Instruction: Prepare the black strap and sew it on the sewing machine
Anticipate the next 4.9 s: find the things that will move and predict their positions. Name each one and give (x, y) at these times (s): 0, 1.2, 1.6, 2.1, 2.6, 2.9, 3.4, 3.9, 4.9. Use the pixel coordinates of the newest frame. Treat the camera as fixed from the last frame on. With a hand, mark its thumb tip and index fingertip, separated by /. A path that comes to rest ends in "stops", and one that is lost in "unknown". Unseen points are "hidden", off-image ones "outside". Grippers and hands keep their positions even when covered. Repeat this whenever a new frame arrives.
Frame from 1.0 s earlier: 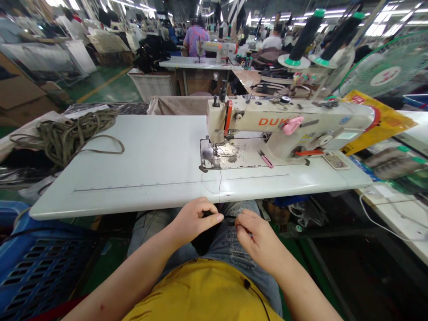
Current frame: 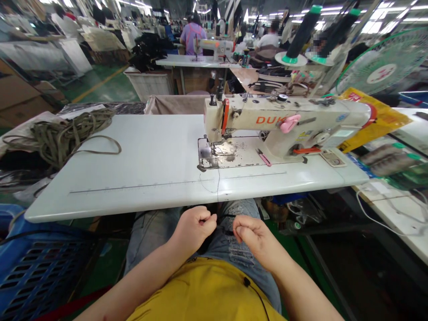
black strap: (225, 216) (213, 215) (222, 216) (225, 218) (223, 222) (222, 223) (225, 225) (229, 215) (236, 192)
left hand: (216, 216)/(200, 227) (201, 207)/(198, 216) (212, 217)/(212, 217) (211, 220)/(217, 213) (214, 224)/(221, 218) (213, 223)/(220, 219) (215, 224)/(221, 220) (220, 215)/(225, 211) (227, 191)/(229, 191)
right hand: (238, 230)/(242, 241) (225, 213)/(225, 224) (239, 221)/(232, 217) (239, 224)/(232, 221) (230, 224)/(227, 229) (229, 226)/(226, 230) (232, 227)/(226, 225) (239, 220)/(234, 214) (249, 188)/(246, 188)

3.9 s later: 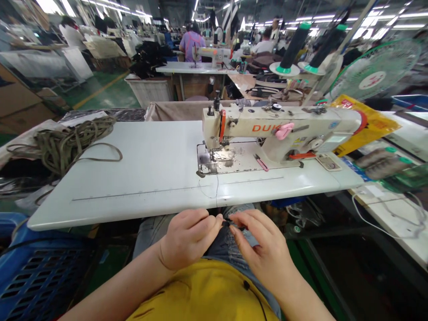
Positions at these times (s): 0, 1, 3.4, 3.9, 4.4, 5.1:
black strap: (227, 222) (234, 199) hidden hidden (280, 189) (272, 190)
left hand: (218, 222)/(223, 218) (225, 198)/(227, 198) unknown
right hand: (236, 226)/(232, 221) (245, 195)/(243, 195) unknown

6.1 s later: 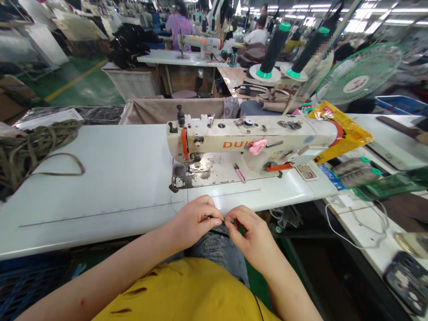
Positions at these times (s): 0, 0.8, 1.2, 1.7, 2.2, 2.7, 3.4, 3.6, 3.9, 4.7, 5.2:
black strap: (223, 223) (228, 223) (228, 222) (224, 226) (222, 228) (228, 235) (219, 228) (228, 229) (224, 227) (239, 216) (237, 221)
left hand: (218, 219)/(223, 223) (221, 220)/(222, 223) (220, 220)/(221, 224) (217, 225)/(217, 226) (214, 222)/(209, 226) (224, 230)/(220, 238) (204, 212)/(201, 218) (222, 225)/(220, 229) (216, 223)/(215, 227) (231, 223)/(232, 228) (236, 231)/(241, 221)
right hand: (230, 221)/(226, 225) (239, 216)/(234, 217) (237, 225)/(227, 213) (234, 223)/(232, 229) (238, 225)/(237, 230) (244, 218)/(241, 222) (291, 226)/(290, 229) (257, 220)/(246, 213) (233, 230)/(227, 237) (262, 219)/(257, 212) (244, 228)/(237, 234)

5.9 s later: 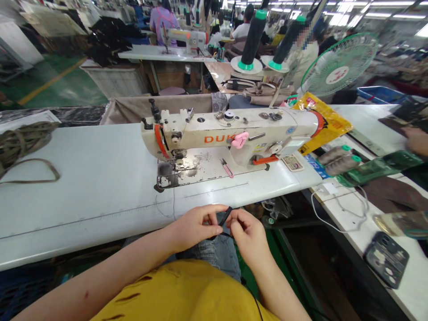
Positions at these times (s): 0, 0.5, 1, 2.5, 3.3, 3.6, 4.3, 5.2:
black strap: (225, 216) (221, 217) (218, 223) (209, 227) (186, 207) (211, 207) (205, 216) (217, 229)
left hand: (224, 232)/(228, 210) (222, 230)/(223, 220) (221, 235)/(219, 229) (215, 220)/(205, 227) (186, 193)/(170, 206) (205, 206)/(202, 220) (194, 218)/(192, 212) (214, 226)/(213, 233)
right hand: (230, 219)/(229, 227) (233, 217)/(227, 214) (225, 226)/(218, 222) (223, 235)/(221, 246) (270, 225)/(272, 227) (217, 224)/(215, 204) (242, 221)/(243, 233) (224, 230)/(218, 228)

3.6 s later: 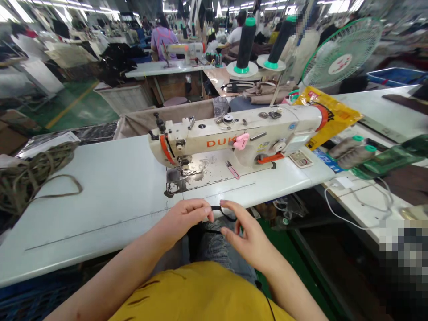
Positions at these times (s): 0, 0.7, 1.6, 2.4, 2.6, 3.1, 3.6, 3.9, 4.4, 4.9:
black strap: (218, 210) (214, 218) (226, 231) (227, 226) (225, 225) (225, 226) (222, 226) (225, 220) (224, 229) (227, 232)
left hand: (212, 209)/(210, 223) (203, 221)/(201, 216) (222, 228)/(223, 235) (220, 225)/(220, 232) (220, 224)/(220, 232) (221, 224)/(222, 230) (219, 226)/(218, 233) (215, 217)/(211, 224) (219, 224)/(216, 230) (217, 221)/(202, 227)
right hand: (226, 226)/(222, 206) (251, 222)/(253, 234) (233, 231)/(227, 230) (235, 223)/(228, 216) (230, 226)/(224, 219) (232, 225)/(224, 213) (238, 214)/(237, 220) (249, 213)/(249, 220) (237, 237)/(236, 249) (243, 231)/(242, 241)

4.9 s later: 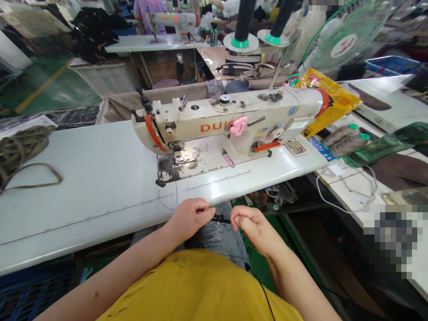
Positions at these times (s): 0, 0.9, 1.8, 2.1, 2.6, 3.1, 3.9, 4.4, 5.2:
black strap: (221, 218) (217, 208) (236, 209) (241, 213) (246, 218) (247, 219) (244, 216) (248, 218) (234, 211)
left hand: (212, 208)/(196, 215) (203, 205)/(202, 211) (206, 209)/(211, 209) (205, 222)/(211, 221) (219, 224)/(214, 228) (219, 229)/(213, 234) (219, 228)/(214, 232) (227, 236)/(221, 240) (225, 228)/(227, 227)
right hand: (238, 218)/(237, 227) (234, 214)/(238, 216) (269, 213)/(266, 215) (278, 211)/(274, 215) (281, 209)/(279, 213) (280, 206)/(281, 211) (279, 202)/(279, 205) (279, 199)/(281, 202) (263, 201)/(260, 194)

